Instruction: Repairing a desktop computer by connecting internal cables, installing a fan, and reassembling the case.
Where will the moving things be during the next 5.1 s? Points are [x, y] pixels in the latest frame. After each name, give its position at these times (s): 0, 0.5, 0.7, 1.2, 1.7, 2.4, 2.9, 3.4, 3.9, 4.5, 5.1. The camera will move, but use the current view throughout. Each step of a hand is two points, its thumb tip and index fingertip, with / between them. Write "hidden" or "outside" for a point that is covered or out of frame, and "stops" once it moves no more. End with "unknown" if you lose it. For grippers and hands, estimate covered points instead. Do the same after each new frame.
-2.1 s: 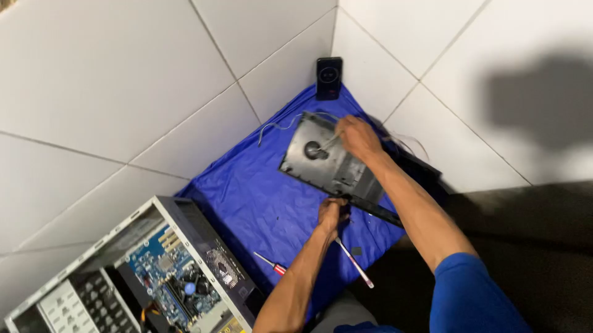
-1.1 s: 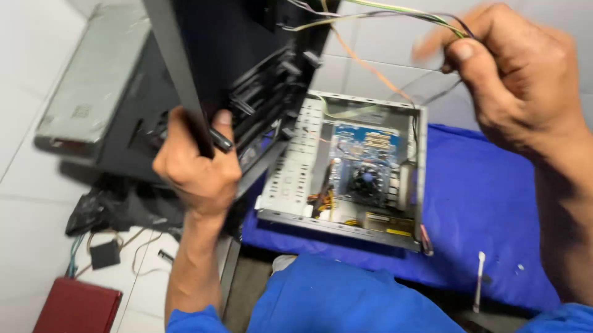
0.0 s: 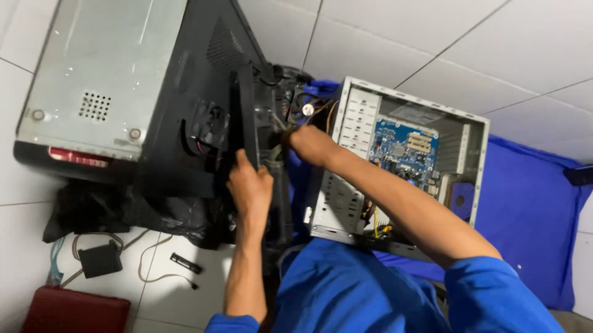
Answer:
black front case panel: [259, 157] [258, 156] [259, 151] [259, 151] [259, 151] [259, 151] [259, 151] [259, 151] [275, 149] [279, 154] [293, 147]
bundle of thin colored connector wires: [281, 130] [288, 144] [281, 133] [292, 129] [302, 125] [284, 127] [292, 126] [297, 132] [385, 123] [403, 137] [392, 165]
left hand: [261, 170]/[246, 155] [274, 160]/[252, 134] [292, 154]/[295, 131] [310, 162]/[317, 143] [320, 141]/[321, 147] [313, 143]/[305, 146] [316, 147]/[305, 145] [314, 153]/[305, 148] [268, 140]/[258, 133] [288, 153]/[261, 141] [306, 151]/[295, 140]
right hand: [299, 145]/[295, 146] [313, 156]/[316, 158] [314, 158]/[316, 160] [308, 146]/[306, 150] [385, 150]/[386, 141] [332, 159]/[332, 157] [345, 153]/[344, 151] [354, 152]/[351, 152] [394, 126]/[388, 128] [415, 138]/[408, 137] [401, 177]/[393, 170]

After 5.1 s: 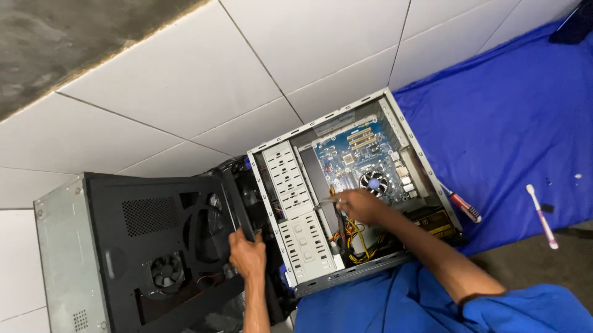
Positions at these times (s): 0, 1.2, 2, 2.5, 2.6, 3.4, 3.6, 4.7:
bundle of thin colored connector wires: [326, 202] [310, 197] [316, 236] [326, 206] [331, 205] [318, 168] [320, 170] [331, 181]
left hand: [258, 235]/[245, 231] [255, 230]/[243, 218] [247, 226]/[246, 214] [248, 231]/[234, 224] [248, 234]/[229, 226] [307, 151]/[314, 147] [310, 149]/[318, 144] [313, 165]/[326, 169]
right hand: [339, 208]/[332, 203] [334, 190]/[323, 183] [318, 265]/[322, 261] [350, 214]/[342, 201] [352, 207]/[343, 196] [335, 203]/[336, 184] [337, 192]/[334, 189] [367, 171]/[359, 167]

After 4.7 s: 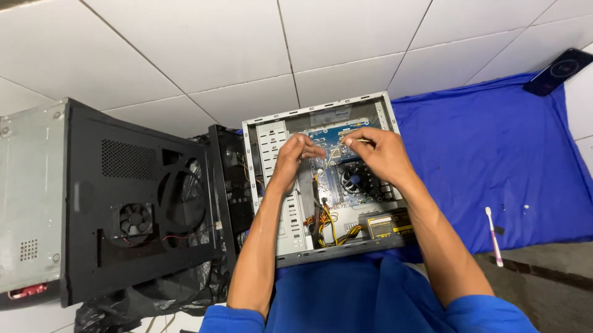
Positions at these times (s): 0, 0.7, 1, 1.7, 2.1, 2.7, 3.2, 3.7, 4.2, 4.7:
bundle of thin colored connector wires: [313, 153] [290, 167] [290, 166] [293, 167] [298, 163] [294, 161] [294, 172] [307, 164] [324, 161] [321, 175]
loose white-green wire: [335, 148] [359, 129] [375, 125] [372, 121] [366, 119] [577, 120] [507, 167] [479, 153] stops
left hand: [299, 137]/[310, 144] [293, 141]/[300, 146] [290, 147]/[297, 152] [295, 158]/[299, 149] [297, 156]/[300, 149] [295, 152]/[302, 150] [294, 155]/[302, 150] [309, 163]/[314, 163] [318, 180]/[319, 162] [219, 200]/[209, 197]
right hand: [348, 146]/[342, 141] [402, 119]/[401, 117] [439, 111]/[435, 112] [431, 122]/[424, 112] [410, 141]/[401, 121] [576, 134]/outside [474, 182]/[478, 167] [314, 170]/[315, 157] [352, 141]/[351, 138] [335, 164]/[343, 159]

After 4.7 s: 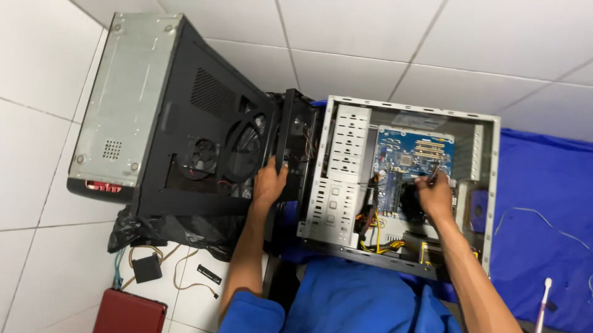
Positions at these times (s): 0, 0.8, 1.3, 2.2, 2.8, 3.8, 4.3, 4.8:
black front case panel: [289, 166] [298, 178] [298, 178] [289, 154] [295, 155] [264, 158] [268, 156] [292, 153]
bundle of thin colored connector wires: [394, 182] [359, 164] [369, 173] [361, 162] [379, 137] [292, 159] [290, 153] [360, 164]
left hand: [287, 168]/[276, 159] [311, 169]/[317, 169] [323, 169]/[324, 170] [282, 195]/[269, 172] [290, 196]/[275, 175] [278, 199]/[257, 184] [278, 201]/[260, 184] [290, 194]/[281, 174]
right hand: [416, 178]/[426, 176] [351, 166]/[351, 163] [349, 168]/[349, 167] [364, 167]/[363, 168] [408, 128]/[403, 123] [302, 168]/[308, 169] [338, 140]/[338, 123] [350, 184]/[350, 174]

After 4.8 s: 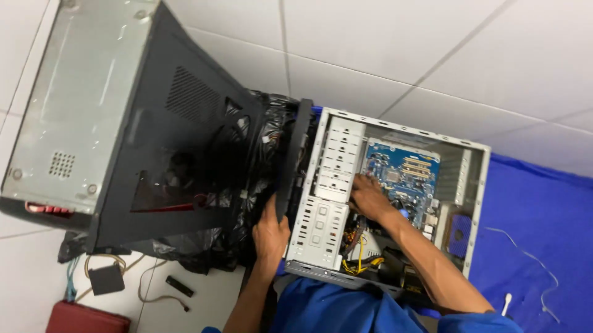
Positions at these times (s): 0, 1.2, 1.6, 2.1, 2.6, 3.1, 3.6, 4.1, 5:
black front case panel: [291, 176] [294, 183] [299, 187] [281, 187] stops
bundle of thin colored connector wires: [357, 185] [372, 192] [370, 203] [387, 221] [400, 226] [400, 225] [370, 237] [395, 241] [406, 250]
left hand: [285, 218]/[276, 197] [303, 217]/[291, 195] [309, 218]/[296, 197] [343, 238]/[349, 229] [404, 227]/[402, 226] [397, 217]/[396, 218] [374, 246]/[366, 237] [404, 265]/[403, 258] [417, 255]/[416, 253]
right hand: [347, 208]/[347, 196] [394, 205]/[391, 205] [396, 227]/[391, 223] [424, 248]/[416, 239] [426, 254]/[420, 237] [431, 261]/[421, 251] [405, 270]/[398, 263] [409, 272]/[403, 263] [424, 281]/[415, 264]

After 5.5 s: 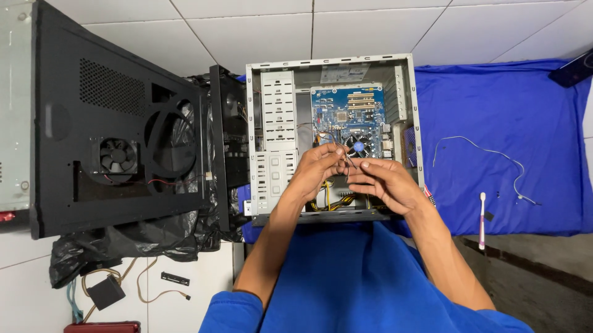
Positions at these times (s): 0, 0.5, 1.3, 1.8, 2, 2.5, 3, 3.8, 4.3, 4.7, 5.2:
bundle of thin colored connector wires: [347, 157] [345, 152] [326, 145] [325, 124] [325, 123] [322, 121] [322, 121] [322, 122] [319, 128] [320, 131] [316, 125]
left hand: [342, 150]/[346, 152] [343, 145]/[345, 146] [324, 155]/[328, 157] [326, 144]/[334, 144] [332, 146]/[340, 146] [328, 146]/[336, 145] [329, 147]/[336, 146] [324, 142]/[333, 141] [319, 132]/[326, 135] [317, 135]/[323, 135] [311, 138]/[314, 135]
right hand: [364, 166]/[351, 160] [369, 155]/[356, 153] [343, 147]/[344, 147] [317, 105]/[314, 105] [315, 106]/[313, 105] [314, 105]/[312, 104] [313, 106]/[314, 104] [318, 111]/[318, 109] [326, 128]/[323, 127] [326, 129]/[325, 124] [320, 118]/[319, 114]

